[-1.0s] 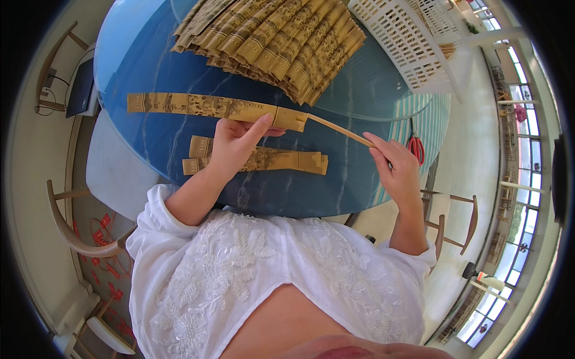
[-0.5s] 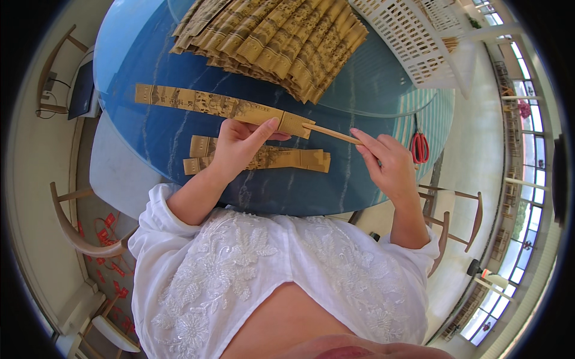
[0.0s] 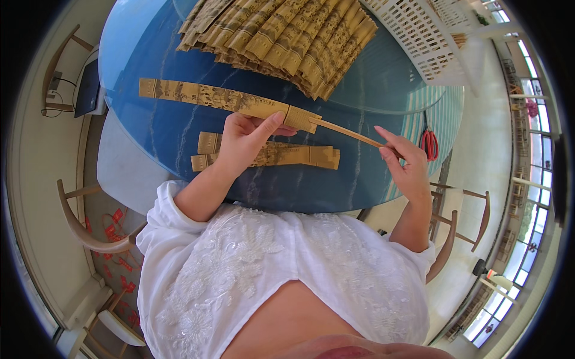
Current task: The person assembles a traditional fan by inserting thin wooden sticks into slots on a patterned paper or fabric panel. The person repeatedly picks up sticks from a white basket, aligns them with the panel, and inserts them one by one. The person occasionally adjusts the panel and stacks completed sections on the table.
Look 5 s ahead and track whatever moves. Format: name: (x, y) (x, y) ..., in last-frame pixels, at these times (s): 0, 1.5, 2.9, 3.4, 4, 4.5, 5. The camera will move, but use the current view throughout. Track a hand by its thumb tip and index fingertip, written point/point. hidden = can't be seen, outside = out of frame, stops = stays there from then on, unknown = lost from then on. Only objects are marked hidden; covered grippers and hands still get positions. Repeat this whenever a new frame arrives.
patterned brown paper sleeve: (231, 101) (244, 145) (304, 161) outside outside (200, 1) (200, 1)
thin wooden chopsticks: (350, 135) (324, 169) hidden hidden hidden hidden hidden
left hand: (279, 117)/(290, 112) (292, 166)/(302, 165) (221, 178)/(226, 179) (150, 45)/(158, 45) (174, 28)/(179, 39) (160, 38)/(167, 56) (156, 43)/(166, 59)
right hand: (381, 149)/(377, 130) (325, 179)/(314, 166) (390, 148)/(382, 140) (367, 132)/(361, 128) (366, 134)/(360, 131) (374, 130)/(372, 120) (462, 87)/(473, 77)

